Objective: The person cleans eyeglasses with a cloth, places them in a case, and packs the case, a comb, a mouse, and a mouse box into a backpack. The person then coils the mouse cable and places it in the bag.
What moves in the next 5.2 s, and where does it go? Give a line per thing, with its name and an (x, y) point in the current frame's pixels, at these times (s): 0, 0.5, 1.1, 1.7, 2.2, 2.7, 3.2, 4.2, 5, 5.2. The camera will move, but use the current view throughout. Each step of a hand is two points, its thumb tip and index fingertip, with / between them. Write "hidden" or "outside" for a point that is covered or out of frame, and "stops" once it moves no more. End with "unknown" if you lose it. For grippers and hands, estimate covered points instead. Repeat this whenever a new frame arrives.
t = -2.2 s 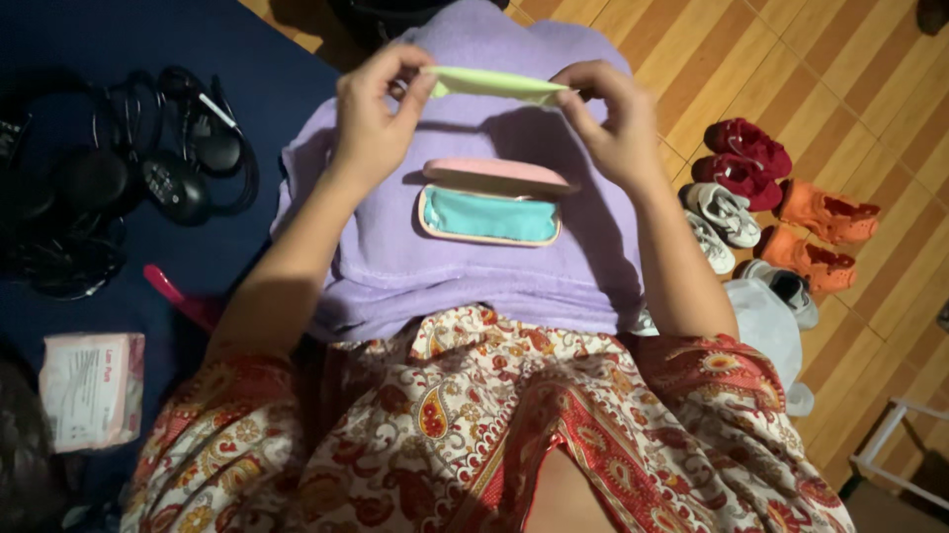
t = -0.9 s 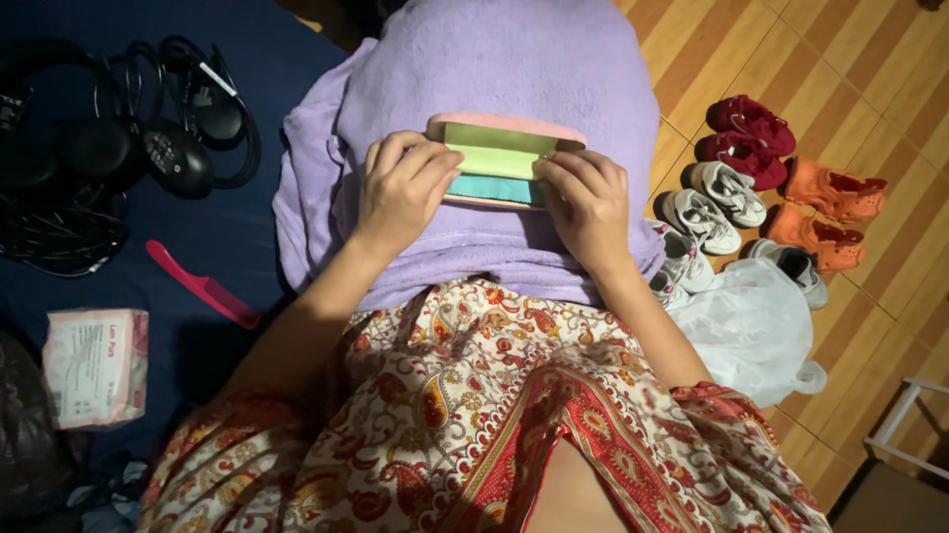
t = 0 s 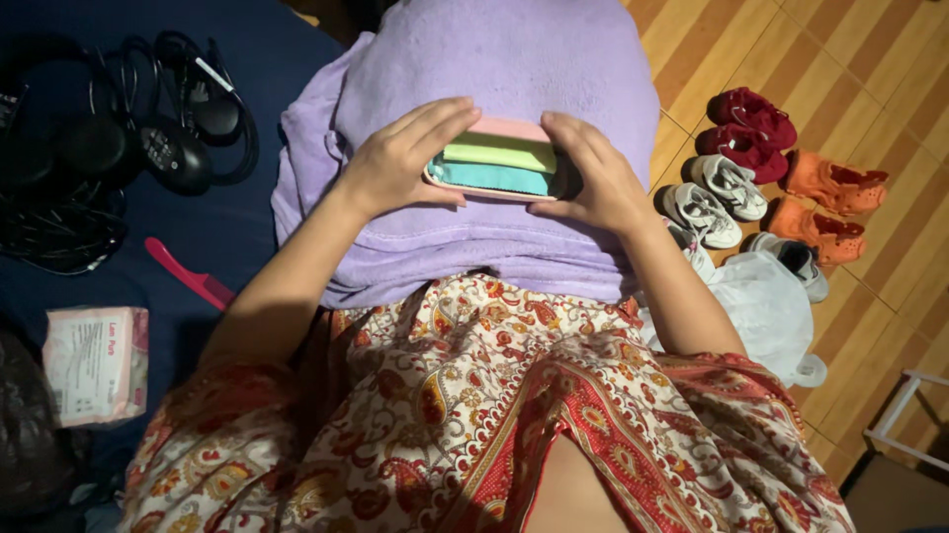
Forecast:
pink eyeglass case: (500, 161) (515, 148) outside outside outside (446, 56) outside (501, 9) outside outside
black backpack: outside outside outside outside outside outside outside (467, 0) outside outside
left hand: (460, 207)/(473, 115) (461, 155)/(478, 128) outside (417, 53)/outside (421, 108)/(426, 88) (392, 21)/outside (394, 28)/outside (398, 14)/(403, 17) (281, 131)/(259, 91) (213, 184)/(188, 154)
right hand: (532, 210)/(546, 120) (568, 149)/(588, 88) outside outside (474, 15)/outside (482, 77)/(474, 54) outside (522, 10)/outside (319, 79)/(295, 45) (230, 147)/(207, 119)

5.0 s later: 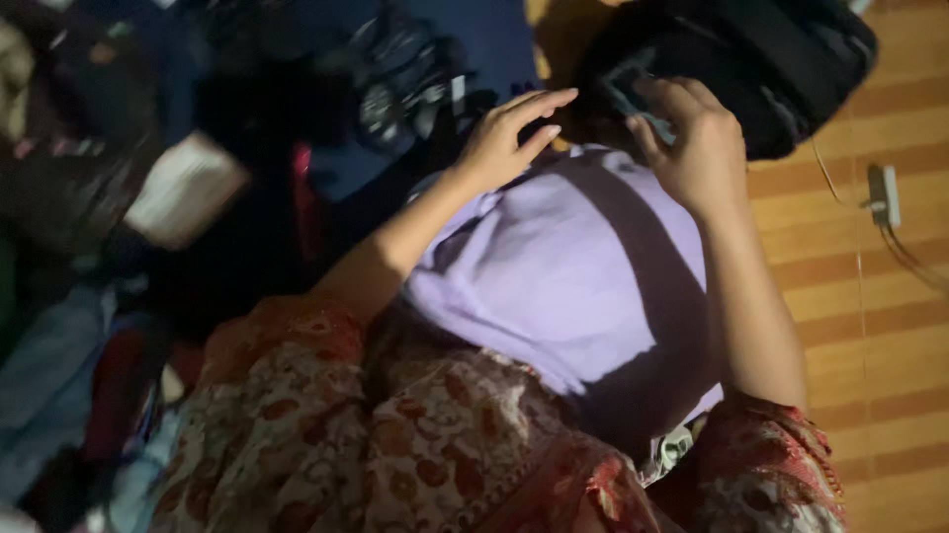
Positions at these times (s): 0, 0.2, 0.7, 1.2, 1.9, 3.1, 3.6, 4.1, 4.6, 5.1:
pink and white tissue pack: (187, 191) (187, 191) (187, 191) (190, 123) (646, 141) (820, 114) (740, 65) (677, 77) (667, 72) (671, 96)
black backpack: (734, 67) (734, 67) (734, 67) (734, 67) (734, 67) (692, 80) (713, 65) (717, 75) (712, 81) (712, 69)
left hand: (555, 129)/(570, 93) (471, 129)/(476, 97) (321, 154)/(303, 128) (266, 134)/(230, 91) (527, 90)/(575, 79) (643, 75)/(654, 69) (618, 89)/(630, 82) (634, 95)/(633, 91) (640, 83)/(638, 83) (629, 120)/(650, 129)
right hand: (633, 119)/(642, 87) (530, 118)/(535, 89) (368, 154)/(358, 129) (368, 174)/(345, 144) (653, 182)/(675, 126) (790, 164)/(837, 122) (733, 113)/(737, 73) (686, 99)/(691, 103) (655, 97)/(664, 79) (624, 209)/(645, 126)

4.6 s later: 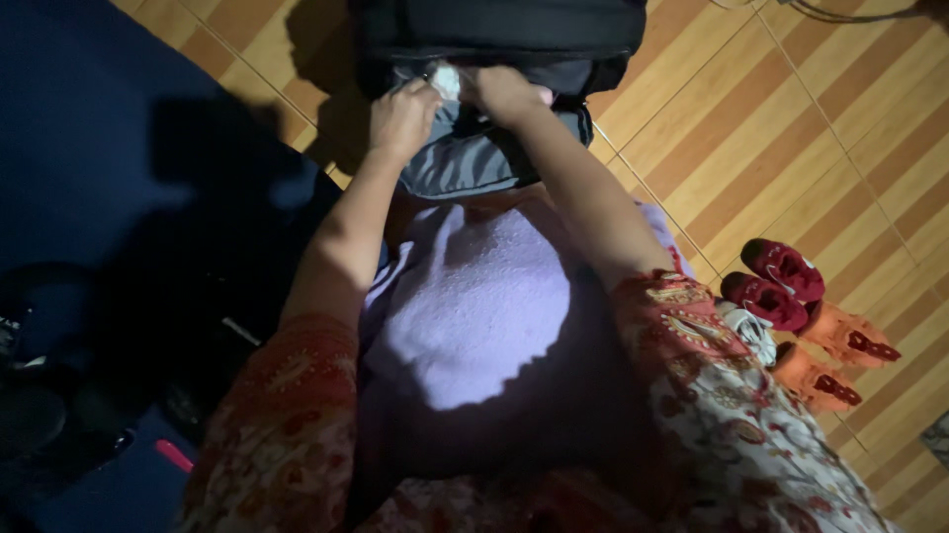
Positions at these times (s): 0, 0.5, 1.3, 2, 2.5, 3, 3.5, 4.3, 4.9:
pink and white tissue pack: (449, 81) (468, 100) (485, 102) (472, 113) (444, 73) stops
pink comb: (175, 456) (175, 456) (175, 456) (175, 456) (175, 456) (175, 456) (132, 413) (66, 370) (545, 316)
black backpack: (497, 62) (476, 81) (491, 94) stops
left hand: (434, 102)/(433, 103) (451, 139)/(476, 133) (459, 106)/(508, 100) (432, 121)/(470, 110) (301, 253)/(295, 224) (146, 392)/(112, 391) (196, 362)/(135, 358) (94, 331)/(3, 352) (542, 241)/(536, 184)
right hand: (460, 100)/(458, 74) (495, 248)/(462, 156) (521, 227)/(505, 177) (546, 129)/(524, 105) (479, 161)/(459, 121) (229, 348)/(190, 331) (235, 374)/(180, 369) (210, 292)/(213, 295) (537, 297)/(535, 294)

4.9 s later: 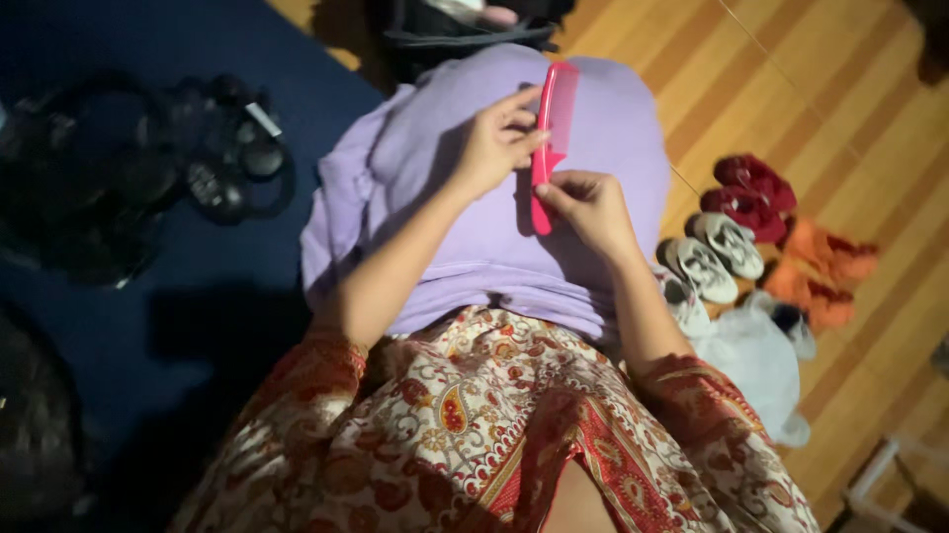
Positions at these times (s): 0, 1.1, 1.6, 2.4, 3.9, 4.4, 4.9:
pink comb: (550, 145) (551, 102) stops
black mesh zipper pouch: hidden hidden hidden hidden hidden (478, 57) outside
black backpack: (463, 27) outside (477, 5) outside (492, 0) outside outside
left hand: (546, 134)/(541, 85) (464, 98)/(484, 79) (470, 71)/(474, 78) (513, 18)/(486, 29) (453, 42)/(480, 32) (464, 40)/(471, 31) outside
right hand: (540, 188)/(538, 190) (544, 54)/(520, 46) (527, 76)/(506, 65) (541, 63)/(531, 44) (496, 85)/(494, 87) (490, 72)/(478, 73) outside

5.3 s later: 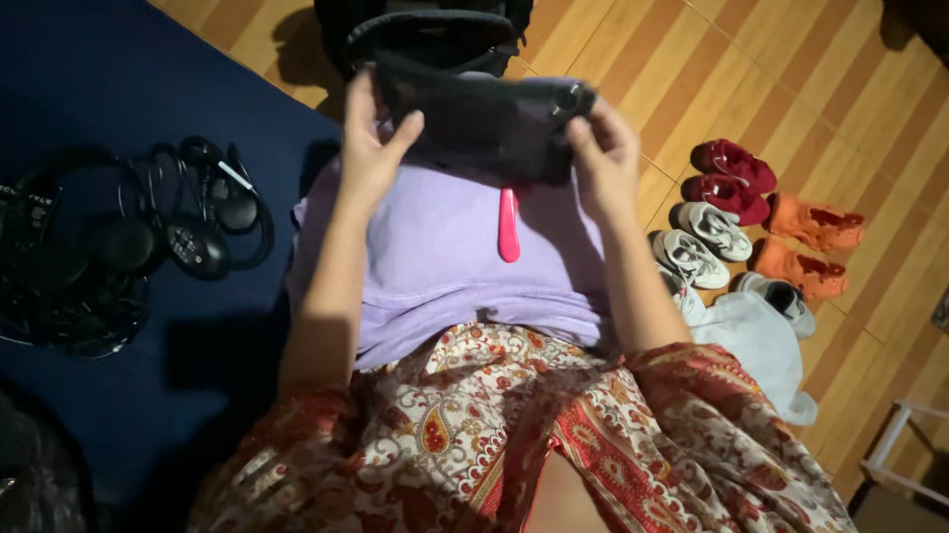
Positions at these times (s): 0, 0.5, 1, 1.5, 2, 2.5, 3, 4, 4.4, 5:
pink comb: (509, 222) (509, 222) (509, 222) (509, 222) (563, 98) (457, 144) hidden hidden hidden hidden
black mesh zipper pouch: (477, 126) (483, 154) (485, 149) (457, 179) (476, 172) (487, 181) (484, 182) (492, 173) (450, 130) (513, 53)
left hand: (422, 112)/(379, 53) (528, 150)/(535, 136) (367, 74)/(350, 44) (407, 119)/(406, 109) (429, 100)/(436, 93) (432, 92)/(446, 92) (425, 89)/(449, 94) (435, 83)/(446, 86) (346, 50)/(368, 68) (390, 29)/(413, 38)
right hand: (571, 124)/(571, 99) (547, 171)/(552, 152) (580, 165)/(586, 157) (571, 122)/(552, 135) (590, 52)/(627, 27) (476, 147)/(447, 78) (473, 155)/(454, 139) (474, 118)/(481, 107) (560, 155)/(569, 132) (561, 76)/(565, 52)

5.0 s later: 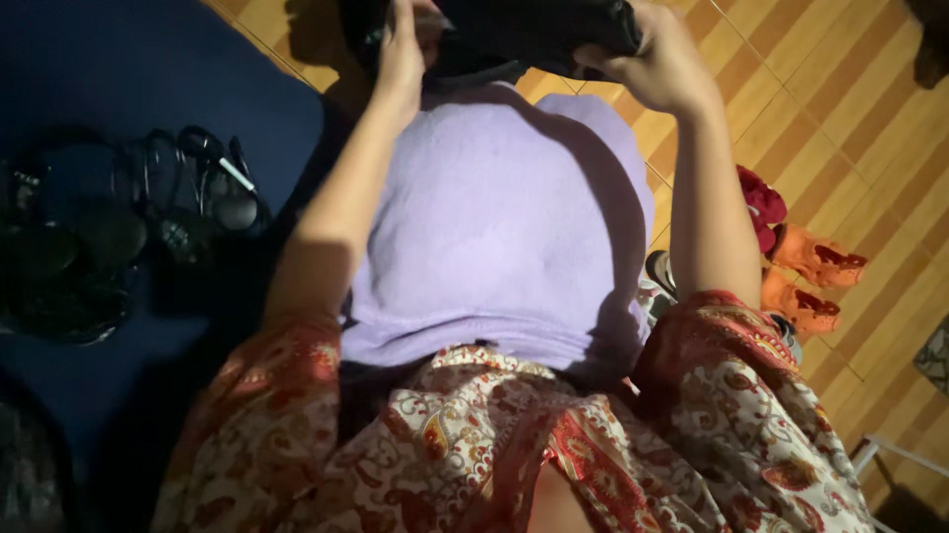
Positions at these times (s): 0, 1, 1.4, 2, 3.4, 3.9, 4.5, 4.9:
black mesh zipper pouch: (534, 33) (459, 85) (462, 90) (462, 111) hidden hidden hidden hidden
black backpack: (437, 52) (475, 6) (479, 4) (465, 19) (218, 168) stops
dark brown handbag with bead charm: (33, 466) (33, 466) (33, 466) (33, 466) (33, 466) outside outside outside
left hand: (407, 2)/(429, 13) (440, 105)/(441, 99) (442, 121)/(443, 114) (438, 121)/(439, 111) (48, 384)/outside outside (83, 260)/outside (104, 255)/outside
right hand: (584, 57)/(589, 32) (487, 84)/(489, 87) (481, 91)/(481, 87) (485, 107)/(477, 104) (203, 305)/(174, 302) (209, 300)/(181, 297) (251, 258)/(163, 240) (242, 166)/(183, 155)

